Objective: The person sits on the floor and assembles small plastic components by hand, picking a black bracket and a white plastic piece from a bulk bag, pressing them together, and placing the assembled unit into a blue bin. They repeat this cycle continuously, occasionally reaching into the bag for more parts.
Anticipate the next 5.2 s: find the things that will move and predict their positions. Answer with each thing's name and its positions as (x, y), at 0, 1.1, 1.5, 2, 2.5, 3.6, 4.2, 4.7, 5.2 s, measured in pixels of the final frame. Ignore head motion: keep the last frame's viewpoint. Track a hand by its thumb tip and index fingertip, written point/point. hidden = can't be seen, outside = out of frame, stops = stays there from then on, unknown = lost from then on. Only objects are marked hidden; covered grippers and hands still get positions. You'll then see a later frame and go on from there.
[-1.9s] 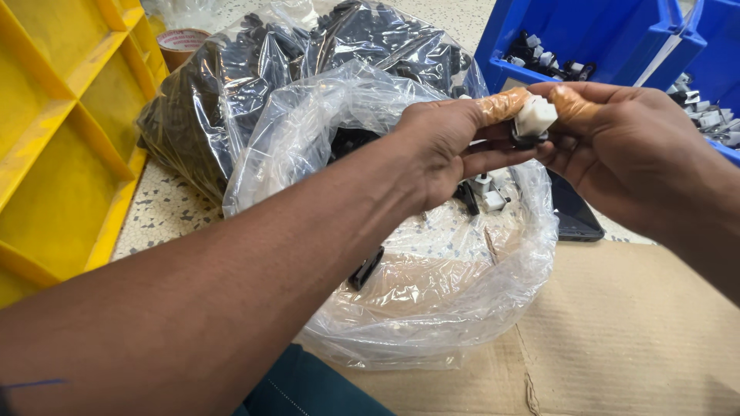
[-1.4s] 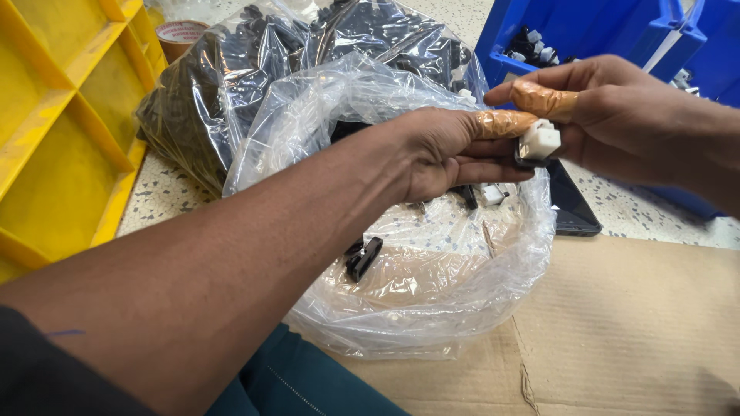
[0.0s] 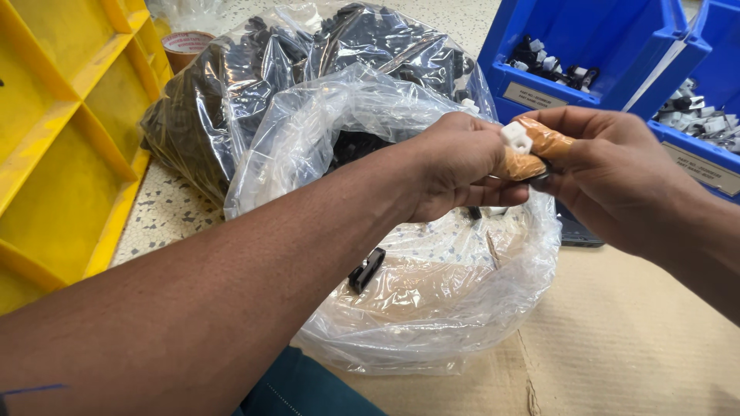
black plastic bracket: hidden hidden (416, 177) (487, 100) (502, 115) (500, 151) (522, 157) (525, 141) (535, 152)
white plastic switch piece: hidden (453, 181) (452, 192) (516, 117) (527, 117) (521, 118) (520, 135) (540, 119) (543, 131)
left hand: (521, 158)/(529, 160) (383, 190)/(378, 178) (415, 174)/(407, 166) (488, 122)/(486, 100) (488, 121)/(501, 117) (483, 142)/(491, 132) (502, 128)/(512, 140) (501, 108)/(513, 118) (517, 113)/(522, 130)
right hand: (540, 142)/(521, 132) (467, 169)/(461, 153) (470, 202)/(459, 185) (535, 135)/(513, 130) (535, 133)/(521, 115) (530, 136)/(521, 119) (550, 118)/(524, 112) (545, 117)/(524, 103) (554, 107)/(521, 102)

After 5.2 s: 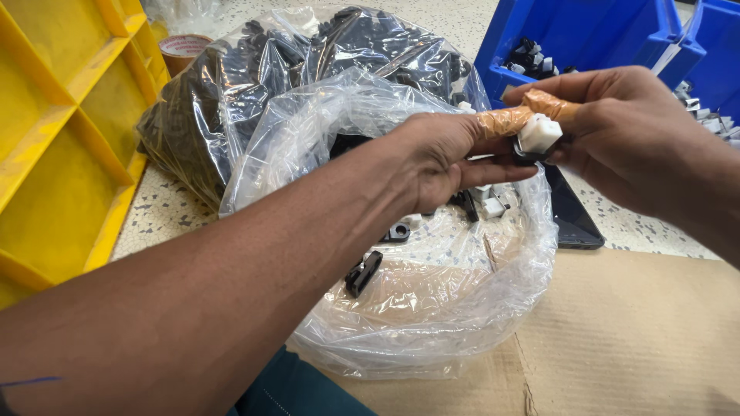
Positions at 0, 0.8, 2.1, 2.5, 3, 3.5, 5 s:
black plastic bracket: (531, 154) (496, 125) (529, 169) (529, 168) hidden hidden hidden
white plastic switch piece: (539, 133) (508, 107) (514, 129) (513, 129) hidden hidden hidden
black plastic bracket: (395, 233) (395, 233) (395, 233) (395, 233) (395, 233) (396, 212) (466, 94)
white plastic switch piece: hidden hidden hidden hidden (409, 213) (420, 201) (497, 109)
left hand: (512, 115)/(518, 132) (500, 94)/(503, 132) (528, 150)/(532, 150) (523, 156)/(528, 152) (389, 182)/(390, 171) (390, 203)/(389, 184) (468, 124)/(478, 104)
right hand: (548, 110)/(516, 105) (536, 126)/(514, 134) (541, 129)/(518, 126) (535, 128)/(511, 119) (598, 17)/(581, 26) (424, 208)/(425, 193) (493, 127)/(487, 106)

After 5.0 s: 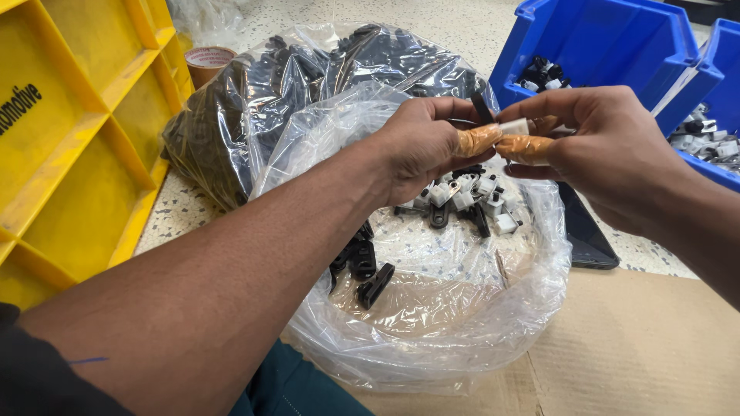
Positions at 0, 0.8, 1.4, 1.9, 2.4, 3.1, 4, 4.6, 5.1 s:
black plastic bracket: (483, 113) (526, 117) (512, 161) (522, 172) (526, 161) (550, 160) (521, 159) (533, 171) (545, 186)
white plastic switch piece: (513, 128) (526, 128) (535, 128) (534, 155) (523, 139) (560, 142) (532, 137) (517, 134) (524, 148)
left hand: (483, 141)/(493, 121) (492, 119)/(518, 104) (496, 153)/(505, 138) (511, 142)/(519, 155) (511, 133)/(522, 140) (543, 126)/(547, 140) (516, 141)/(515, 147) (513, 157)/(526, 145) (530, 172)/(542, 168)
right hand: (509, 144)/(503, 124) (551, 140)/(524, 137) (556, 146)/(540, 127) (566, 137)/(535, 137) (547, 135)/(524, 128) (569, 137)/(540, 116) (549, 147)/(526, 156) (549, 145)/(527, 145) (548, 144)/(527, 144)

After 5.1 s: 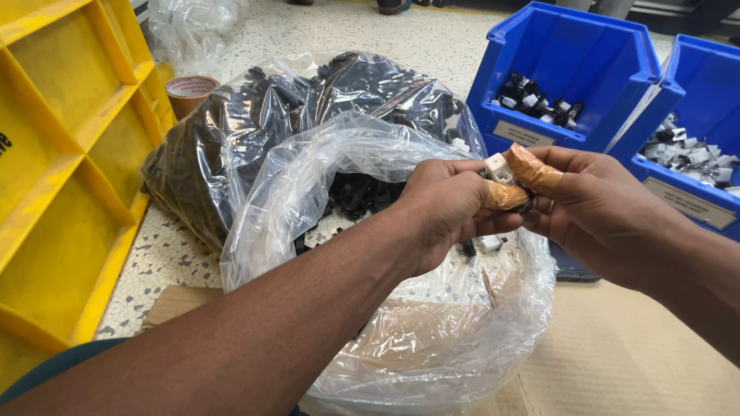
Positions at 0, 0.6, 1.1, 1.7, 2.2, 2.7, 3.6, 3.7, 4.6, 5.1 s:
black plastic bracket: (520, 205) (519, 201) (544, 92) hidden hidden hidden hidden hidden hidden hidden
white plastic switch piece: (498, 169) (504, 166) (554, 64) hidden hidden hidden hidden hidden hidden hidden
black plastic bracket: (362, 312) (362, 312) (362, 312) (362, 312) (367, 297) (446, 192) (510, 150) (514, 159) (497, 172) (500, 197)
white plastic switch piece: hidden hidden hidden (446, 207) (462, 206) (500, 170) hidden hidden (504, 139) (506, 174)
left hand: (506, 192)/(517, 186) (507, 186)/(520, 184) (423, 181)/(418, 183) (392, 312)/(375, 289) (388, 273)/(379, 266) (433, 170)/(440, 182) (485, 165)/(495, 146) (481, 161)/(500, 145) (478, 164)/(490, 149) (499, 162)/(508, 177)
right hand: (522, 163)/(502, 163) (525, 165)/(502, 157) (569, 99)/(533, 113) (442, 224)/(450, 202) (465, 220)/(462, 203) (507, 185)/(505, 164) (540, 184)/(514, 171) (537, 174)/(509, 177) (523, 172)/(510, 165) (540, 144)/(512, 151)

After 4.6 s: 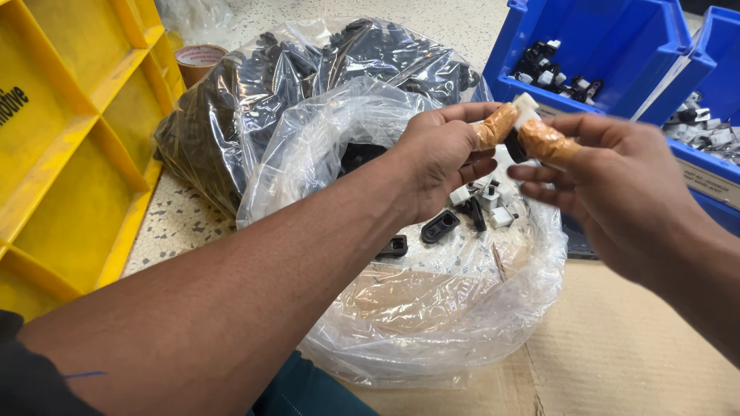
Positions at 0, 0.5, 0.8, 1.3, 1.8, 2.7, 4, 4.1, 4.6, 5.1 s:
black plastic bracket: (516, 143) (518, 170) (526, 152) (537, 162) (551, 183) (526, 175) (530, 186) (540, 131) hidden hidden
white plastic switch piece: (525, 110) (524, 147) (526, 128) (546, 143) (562, 162) (499, 144) (520, 144) (534, 106) hidden hidden
black plastic bracket: (391, 246) (391, 246) (391, 246) (391, 246) (391, 246) (391, 246) (391, 246) (391, 246) (394, 231) (433, 141)
left hand: (496, 137)/(509, 121) (518, 135)/(525, 151) (517, 124)/(530, 133) (531, 122)/(540, 137) (544, 144)/(546, 157) (516, 165)/(510, 151) (506, 168)/(513, 162) (468, 168)/(465, 167) (427, 240)/(415, 216) (427, 141)/(430, 140)
right hand: (543, 144)/(529, 137) (562, 116)/(531, 124) (548, 117)/(522, 124) (556, 105)/(524, 115) (553, 120)/(517, 126) (552, 139)/(524, 157) (561, 160)/(533, 152) (572, 138)/(545, 116) (482, 184)/(483, 170) (453, 201)/(450, 192)

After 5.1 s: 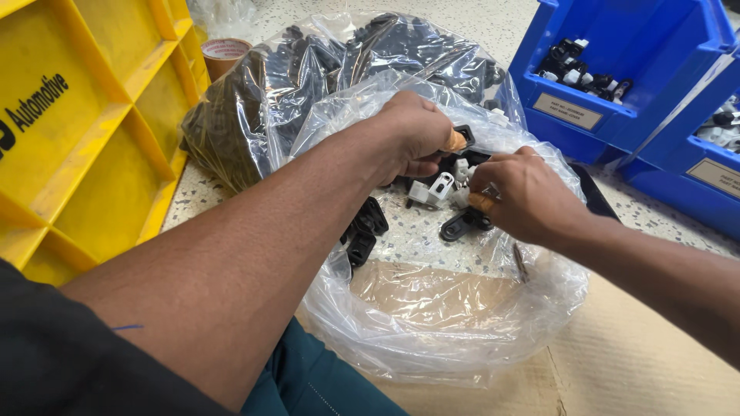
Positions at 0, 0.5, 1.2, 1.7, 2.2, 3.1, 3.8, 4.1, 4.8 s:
black plastic bracket: (459, 138) (455, 133) (462, 142) (495, 157) (524, 117) (533, 146) (544, 161) (540, 151) (574, 156)
white plastic switch piece: hidden hidden (504, 231) (528, 131) (549, 127) (549, 122) (560, 143) (542, 127) (584, 136)
black oval plastic bracket: (459, 225) (459, 225) (459, 257) (459, 268) stops
left hand: (450, 138)/(453, 137) (450, 130)/(447, 128) (451, 138)/(449, 137) (485, 144)/(488, 155) (510, 131)/(518, 125) (521, 136)/(529, 139) (528, 132)/(535, 144) (528, 121)/(542, 131) (559, 115)/(563, 129)
right hand: (474, 200)/(471, 190) (454, 213)/(458, 197) (477, 257)/(470, 231) (539, 150)/(536, 127) (556, 140)/(546, 123) (562, 135)/(557, 113) (585, 116)/(555, 116) (581, 101)/(549, 116) (588, 101)/(553, 112)

